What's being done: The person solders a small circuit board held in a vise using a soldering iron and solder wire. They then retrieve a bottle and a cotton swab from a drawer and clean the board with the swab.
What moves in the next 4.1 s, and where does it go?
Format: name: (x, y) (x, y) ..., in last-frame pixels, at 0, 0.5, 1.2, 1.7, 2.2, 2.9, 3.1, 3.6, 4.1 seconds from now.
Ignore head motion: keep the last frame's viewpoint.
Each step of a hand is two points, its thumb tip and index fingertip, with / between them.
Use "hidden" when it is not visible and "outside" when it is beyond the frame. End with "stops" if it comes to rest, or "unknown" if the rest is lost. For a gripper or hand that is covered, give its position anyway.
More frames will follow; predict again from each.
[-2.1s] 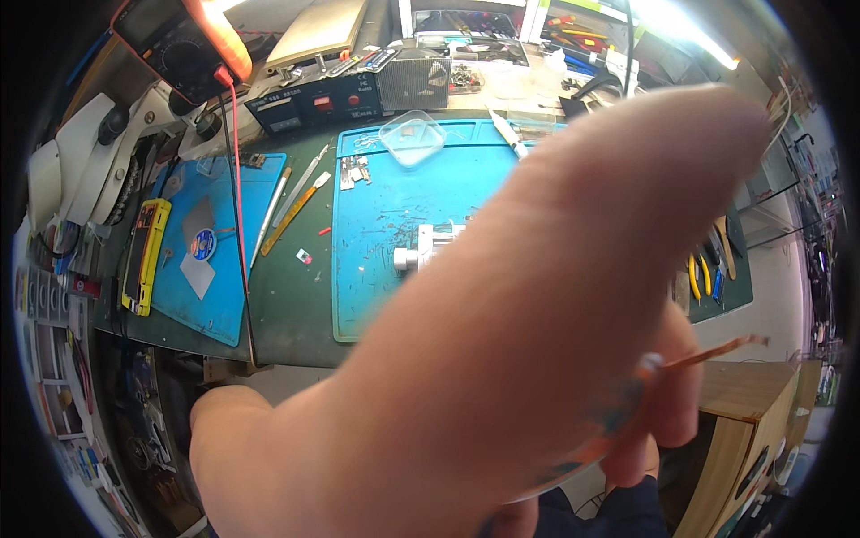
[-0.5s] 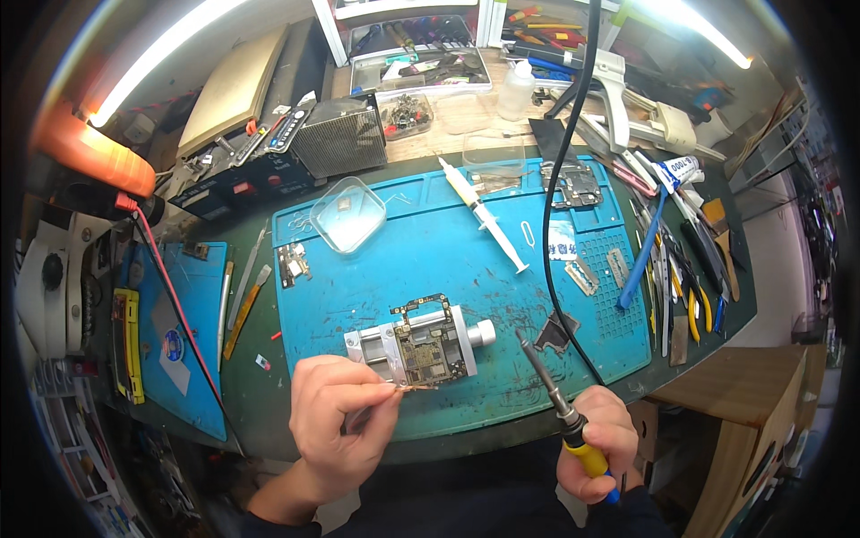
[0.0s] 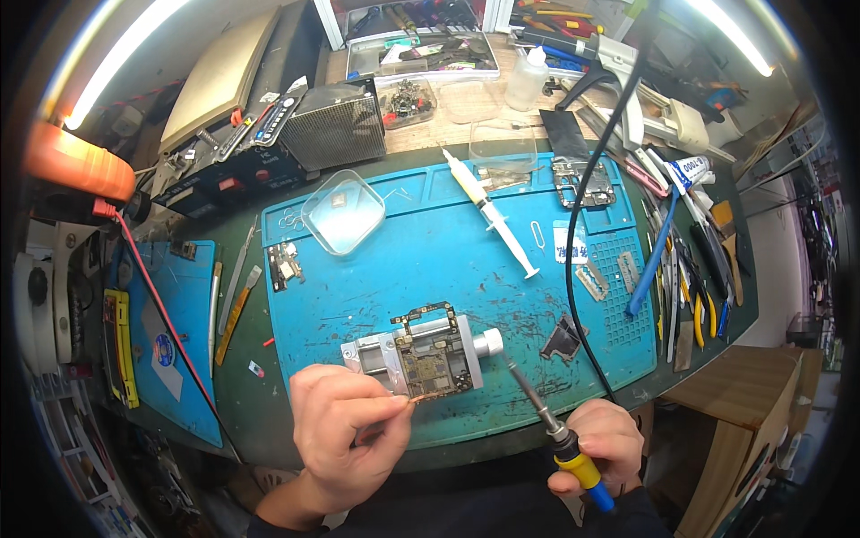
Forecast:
yellow and blue soldering iron: (567, 449) (560, 449) (548, 460) (546, 456) stops
right hand: (548, 501)/(576, 443) (565, 478)/(570, 445) (557, 481)/(564, 455) (556, 473)/(558, 451) (554, 470)/(555, 452) (550, 472)/(553, 452) (552, 468)/(553, 451) (565, 458)/(562, 444) (565, 460)/(560, 444)

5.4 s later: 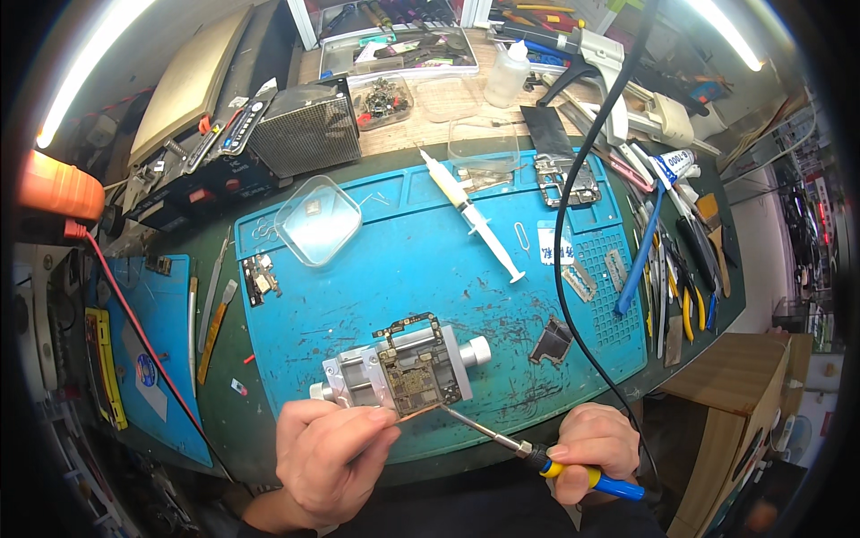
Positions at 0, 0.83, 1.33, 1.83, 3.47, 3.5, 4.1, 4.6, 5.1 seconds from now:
yellow and blue soldering iron: (539, 459) (538, 459) (533, 459) (534, 459) (531, 462) stops
left hand: (389, 428)/(384, 414) (389, 427)/(372, 412) (385, 429)/(344, 399) (390, 431)/(344, 398) (385, 435)/(286, 389) (385, 435)/(287, 388) (374, 432)/(269, 386) (383, 432)/(284, 386) (377, 432)/(278, 383)
right hand: (559, 469)/(553, 450) (560, 471)/(550, 450) (557, 473)/(549, 449) (557, 473)/(551, 450) (551, 477)/(545, 452) (551, 477)/(546, 452) (540, 478)/(537, 454) (550, 475)/(545, 452) (545, 481)/(542, 454)

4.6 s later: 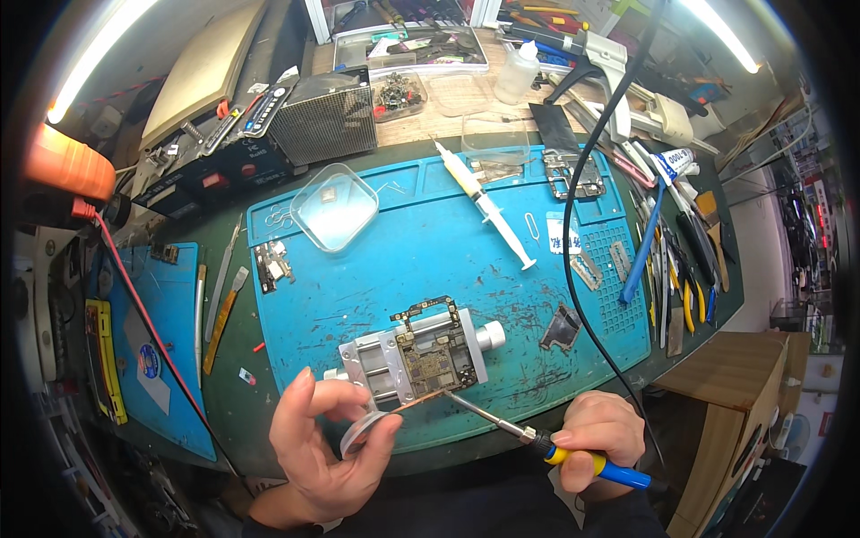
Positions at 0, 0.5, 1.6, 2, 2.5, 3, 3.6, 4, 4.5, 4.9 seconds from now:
yellow and blue soldering iron: (543, 445) (539, 449) (534, 449) (532, 449) (535, 448) (524, 453) (524, 452) (529, 449) stops
spool of copper solder wick: (361, 433) (355, 436) (353, 434) (347, 436) (351, 438) (344, 444) (343, 446) (351, 440) (349, 435) (347, 432)
left hand: (395, 421)/(299, 371) (389, 421)/(293, 368) (389, 417)/(288, 367) (382, 420)/(275, 367) (384, 422)/(278, 369) (374, 429)/(257, 369) (371, 429)/(256, 369) (381, 420)/(272, 369) (382, 416)/(271, 366) (382, 412)/(267, 361)

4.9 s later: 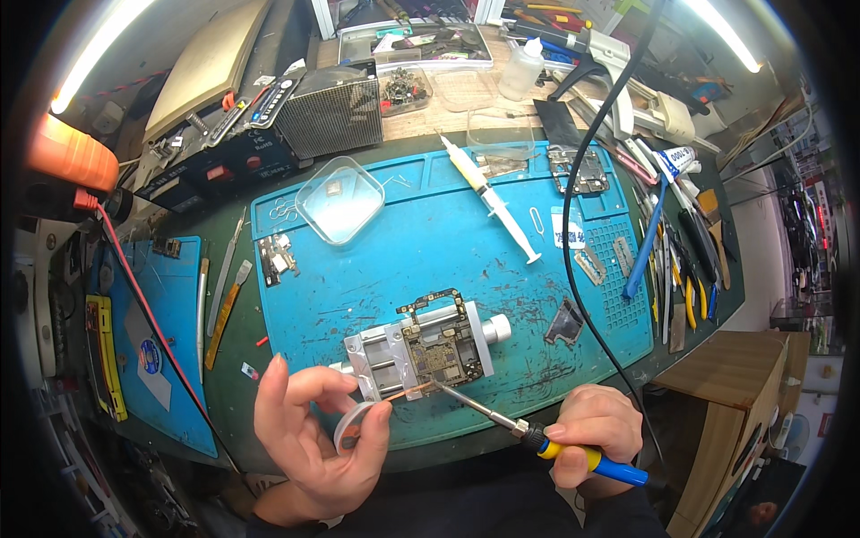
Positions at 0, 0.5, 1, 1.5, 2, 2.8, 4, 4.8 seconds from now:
yellow and blue soldering iron: (536, 438) (534, 435) (530, 433) (561, 428) (572, 423) (570, 425) (548, 424) (547, 427)
spool of copper solder wick: (352, 426) (350, 423) (347, 419) (334, 426) (338, 444) (366, 417) stops
left hand: (386, 407)/(272, 354) (384, 404)/(265, 348) (380, 404)/(259, 342) (377, 407)/(294, 362) (388, 411)/(375, 398) (407, 381)/(402, 379) (407, 386)/(404, 381) (405, 392)/(402, 383)
right hand: (553, 451)/(551, 429) (548, 448)/(550, 428) (543, 452)/(546, 425) (580, 460)/(578, 418) (591, 452)/(590, 409) (587, 451)/(584, 413) (564, 437)/(562, 417) (566, 435)/(562, 417)

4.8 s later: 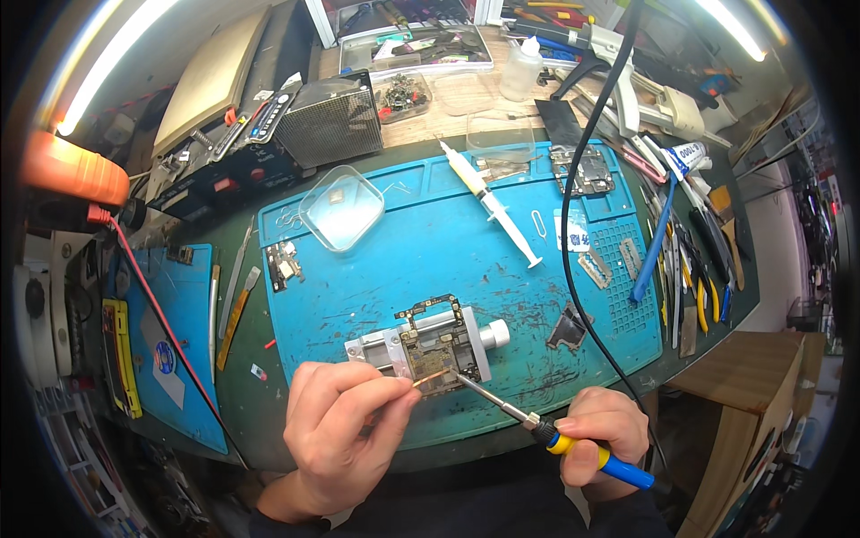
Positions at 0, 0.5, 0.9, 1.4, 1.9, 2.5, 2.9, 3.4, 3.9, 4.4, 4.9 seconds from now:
yellow and blue soldering iron: (546, 433) (543, 434) (538, 436) (531, 437) (524, 439) (519, 441) (562, 429) (525, 307) (502, 396) (573, 415) (579, 423)
spool of copper solder wick: (368, 424) (366, 422) (361, 423) (354, 424) (348, 428) (343, 428) (329, 438) (331, 444) (287, 394) (296, 363) (324, 440)
metal vise with circuit board: (422, 351) (422, 351) (422, 351) (422, 351) (422, 351) (422, 351) (422, 351) (417, 355) (388, 378) (404, 377) (404, 377)
left hand: (406, 394)/(401, 386) (403, 393)/(396, 384) (397, 393)/(391, 388) (394, 395)/(385, 390) (389, 394)/(380, 392) (383, 398)/(372, 395) (380, 411)/(359, 405) (327, 430)/(311, 386) (285, 371)/(267, 324) (315, 344)/(313, 329) (361, 401)/(348, 395)
right hand: (564, 442)/(562, 423) (558, 442)/(559, 425) (552, 446)/(555, 426) (545, 447)/(549, 427) (538, 450)/(541, 429) (532, 452)/(535, 429) (557, 472)/(577, 418) (489, 354)/(505, 273) (471, 444)/(471, 409) (530, 492)/(554, 426) (569, 515)/(580, 434)

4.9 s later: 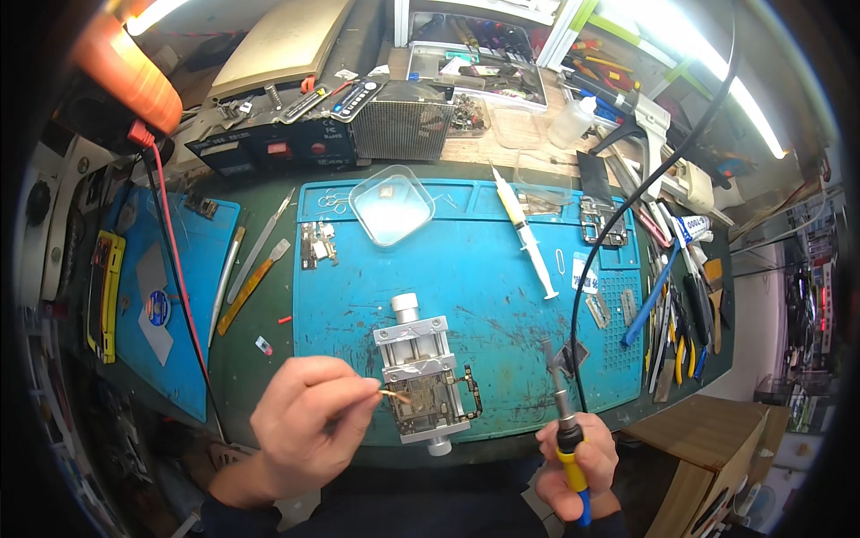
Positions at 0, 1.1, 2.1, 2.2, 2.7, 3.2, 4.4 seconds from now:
yellow and blue soldering iron: (570, 438) (536, 460) (521, 452) stops
spool of copper solder wick: (331, 425) (361, 420) (362, 420) (362, 420) (358, 423) (358, 418) (358, 410)
left hand: (372, 392)/(366, 383) (398, 392)/(395, 385) unknown
right hand: (550, 522)/(571, 448) (551, 493)/(552, 457) (535, 471)/(535, 450) (535, 469)/(534, 449) (528, 479)/(535, 455) (524, 479)/(535, 456) (541, 469)/(539, 443)

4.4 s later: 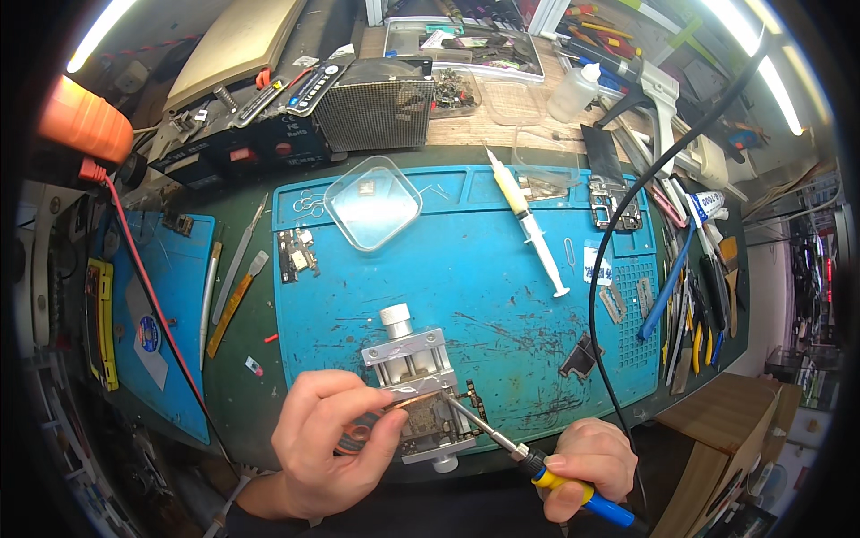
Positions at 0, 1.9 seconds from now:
left hand: (394, 411)/(384, 394) (387, 414)/(362, 377)

